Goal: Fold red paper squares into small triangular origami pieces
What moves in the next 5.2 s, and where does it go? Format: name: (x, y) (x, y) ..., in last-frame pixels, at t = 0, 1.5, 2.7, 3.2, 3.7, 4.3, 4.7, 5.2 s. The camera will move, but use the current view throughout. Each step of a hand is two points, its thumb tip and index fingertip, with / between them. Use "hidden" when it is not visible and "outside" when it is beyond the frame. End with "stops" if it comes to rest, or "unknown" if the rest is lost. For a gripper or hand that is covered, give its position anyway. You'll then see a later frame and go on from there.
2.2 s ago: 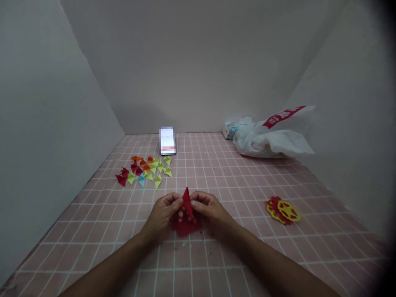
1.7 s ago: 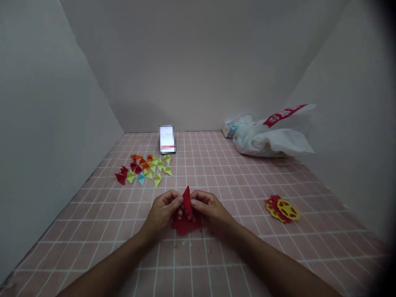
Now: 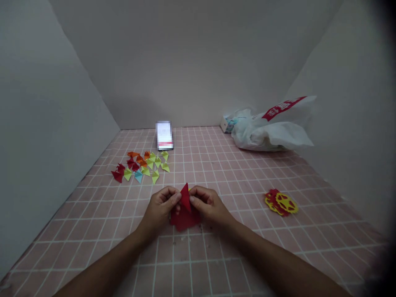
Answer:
folded red paper square: (185, 197) (185, 198) (184, 202) (189, 207) (192, 202) (188, 210) (187, 211) (187, 213)
left hand: (183, 193)/(179, 200) (184, 194)/(180, 202) (180, 206)/(185, 205) (182, 210)/(186, 216) (183, 207)/(187, 199) (186, 202)/(185, 210) (185, 200)/(186, 206) (187, 203)/(182, 211)
right hand: (187, 200)/(187, 203) (188, 199)/(188, 201) (189, 205)/(186, 207) (194, 207)/(189, 203) (197, 201)/(191, 203) (192, 206)/(184, 206) (194, 206)/(186, 208) (189, 208)/(188, 219)

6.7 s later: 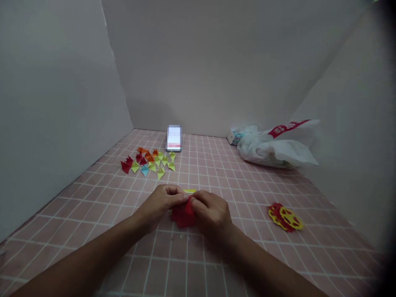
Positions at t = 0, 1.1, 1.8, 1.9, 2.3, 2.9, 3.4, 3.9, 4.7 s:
folded red paper square: (189, 205) (192, 201) (191, 200) (190, 195) (191, 188) (190, 191) (190, 193) (190, 194) (190, 200)
left hand: (192, 197)/(186, 204) (190, 192)/(186, 199) (191, 194)/(188, 199) (189, 190)/(186, 196) (191, 192)/(187, 190) (191, 191)/(188, 192) (191, 193)/(190, 195) stops
right hand: (192, 201)/(191, 209) (194, 201)/(192, 199) (192, 197)/(192, 192) (196, 192)/(195, 187) (190, 195)/(192, 192) (197, 188)/(197, 193) (198, 191)/(197, 193) (197, 193)/(196, 195) (198, 198)/(195, 202)

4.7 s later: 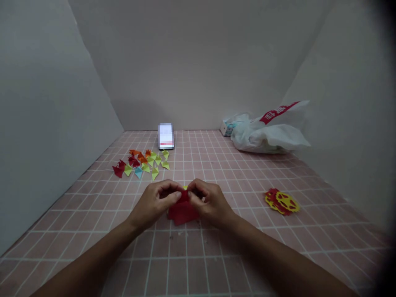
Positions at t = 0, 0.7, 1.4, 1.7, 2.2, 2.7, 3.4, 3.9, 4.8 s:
left hand: (181, 194)/(184, 193) (181, 196)/(182, 194) (183, 195)/(183, 194) (183, 195)/(182, 196) (184, 195)/(180, 197) (184, 196)/(180, 194) (187, 198)/(179, 194) (184, 194)/(178, 192) (180, 188)/(175, 186)
right hand: (192, 194)/(189, 198) (192, 197)/(189, 200) (191, 196)/(189, 198) (190, 197)/(189, 200) (190, 198)/(188, 200) (190, 199)/(188, 201) (185, 200)/(185, 203) (185, 191)/(188, 201) (186, 197)/(186, 202)

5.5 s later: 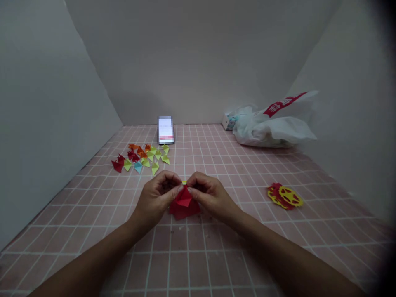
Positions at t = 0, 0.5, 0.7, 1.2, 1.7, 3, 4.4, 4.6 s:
left hand: (183, 187)/(179, 185) (185, 188)/(181, 183) (186, 190)/(182, 187) (186, 195)/(183, 190) (184, 188)/(179, 185) (187, 196)/(184, 194) (183, 190)/(182, 181) (184, 190)/(183, 181)

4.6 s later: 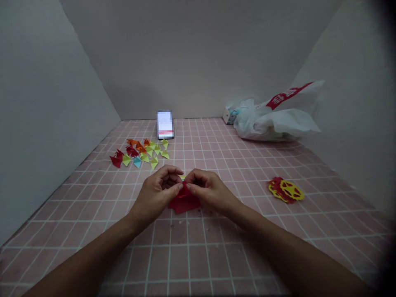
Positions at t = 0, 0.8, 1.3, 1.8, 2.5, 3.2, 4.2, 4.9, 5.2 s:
folded red paper square: (184, 190) (185, 194) (189, 188) (188, 191) (186, 191) (182, 182) (181, 181) (183, 180) (182, 186)
left hand: (183, 185)/(182, 176) (186, 192)/(186, 181) (188, 185)/(185, 189) (187, 188)/(181, 191) (184, 187)/(182, 189) (187, 183)/(182, 187) (189, 186)/(186, 191) (184, 179)/(180, 190) (183, 180)/(176, 190)
right hand: (187, 187)/(188, 189) (185, 189)/(188, 195) (190, 178)/(194, 183) (186, 183)/(190, 188) (185, 184)/(188, 188) (187, 181)/(189, 187) (185, 180)/(190, 188) (186, 177)/(194, 185) (184, 180)/(189, 186)

